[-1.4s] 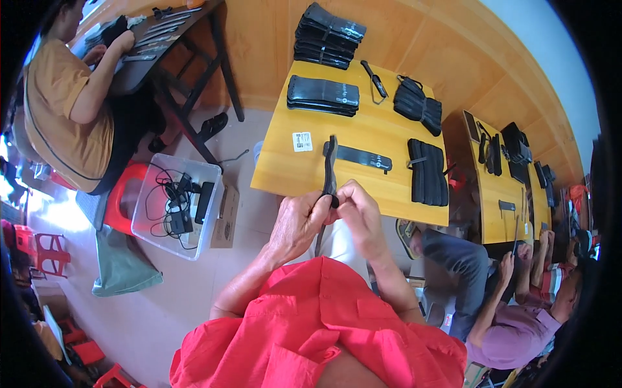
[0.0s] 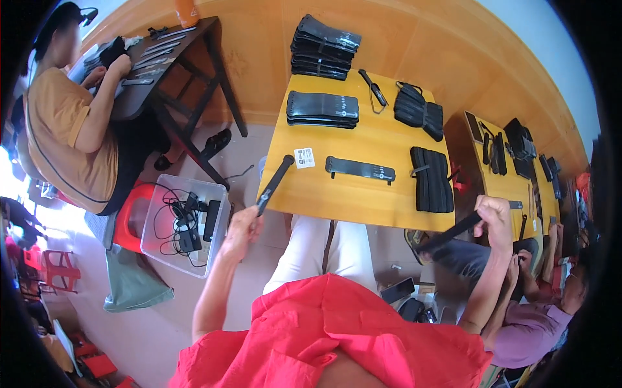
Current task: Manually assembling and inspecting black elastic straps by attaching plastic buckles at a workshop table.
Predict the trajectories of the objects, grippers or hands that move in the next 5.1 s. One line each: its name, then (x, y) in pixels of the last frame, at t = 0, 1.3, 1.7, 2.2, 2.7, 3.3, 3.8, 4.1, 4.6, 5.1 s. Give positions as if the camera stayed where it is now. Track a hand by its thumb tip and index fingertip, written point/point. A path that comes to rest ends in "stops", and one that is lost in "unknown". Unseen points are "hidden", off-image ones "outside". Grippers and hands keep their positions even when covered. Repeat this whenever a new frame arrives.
thin stack of black straps: (274, 184) (289, 168) stops
black strap with white logo: (453, 232) (366, 199) (361, 179) stops
left hand: (255, 204)/(259, 223) (327, 204)/(329, 206) (321, 176)/(321, 175) stops
right hand: (480, 205)/(481, 220) (399, 205)/(398, 203) (394, 186)/(394, 187) stops

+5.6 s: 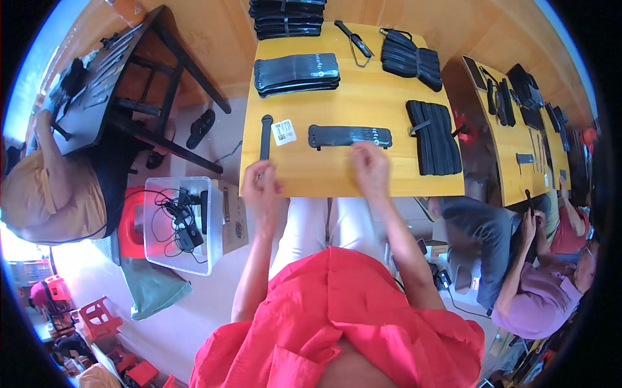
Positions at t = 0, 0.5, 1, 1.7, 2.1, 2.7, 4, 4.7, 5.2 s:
thin stack of black straps: (265, 145) (266, 155) (283, 171) (295, 172) (288, 171) (284, 173) (326, 181) (365, 240) (263, 245)
black strap with white logo: hidden hidden hidden hidden hidden hidden hidden (386, 222) (509, 144)
left hand: (269, 170)/(266, 163) (239, 214)/(238, 209) (296, 185)/(305, 182) (326, 189)/(318, 176) (331, 190)/(317, 177) (331, 191)/(316, 175) (327, 216)/(329, 233) (332, 257)/(320, 274) (225, 274)/(227, 287)
right hand: (353, 155)/(354, 148) (271, 183)/(274, 161) (326, 205)/(323, 187) (346, 210)/(345, 202) (348, 208)/(347, 200) (349, 202)/(347, 196) (333, 220)/(343, 217) (422, 186)/(432, 205) (523, 145)/(518, 154)

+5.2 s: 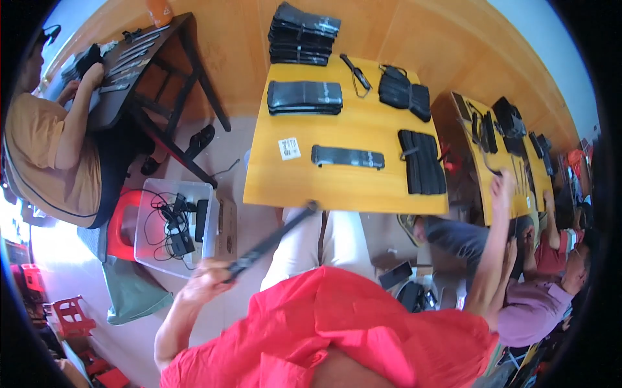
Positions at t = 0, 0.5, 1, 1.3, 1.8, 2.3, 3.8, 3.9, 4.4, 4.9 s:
thin stack of black straps: (267, 244) (266, 172) (268, 167) stops
black strap with white logo: (489, 165) (442, 189) (410, 226) (366, 221) (350, 188) (345, 171) stops
left hand: (229, 269)/(227, 284) (266, 199)/(272, 213) (301, 211)/(292, 197) (356, 238)/(354, 230) (313, 188)/(315, 188) (308, 167)/(309, 165) stops
right hand: (501, 165)/(497, 173) (491, 175)/(487, 183) (419, 223)/(415, 218) (397, 212)/(391, 206) (386, 188)/(385, 185) (381, 173)/(381, 171) stops

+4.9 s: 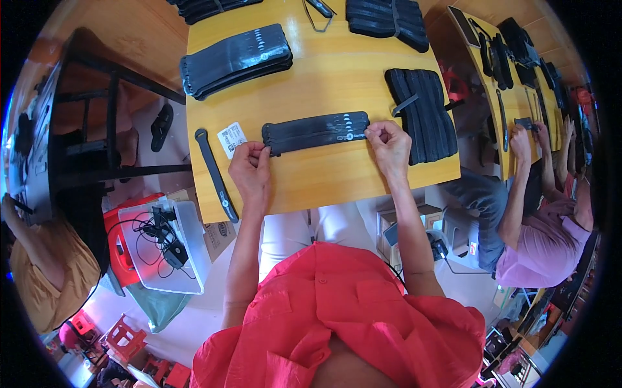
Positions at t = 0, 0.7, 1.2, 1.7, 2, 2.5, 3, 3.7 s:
thin stack of black straps: (215, 175) (215, 175) (215, 175) (215, 175) (216, 168) (230, 210) (225, 211) (224, 209)
left hand: (267, 150)/(263, 148) (288, 152)/(273, 129) (318, 160)/(300, 124) (212, 205)/(207, 193) (206, 234)/(210, 225) (251, 223)/(261, 216) (276, 234)/(275, 220) (282, 233)/(279, 221)
right hand: (369, 128)/(370, 129) (358, 137)/(366, 117) (320, 150)/(334, 116) (278, 195)/(275, 168) (243, 214)/(227, 201) (275, 240)/(268, 232) (302, 244)/(293, 241) unknown

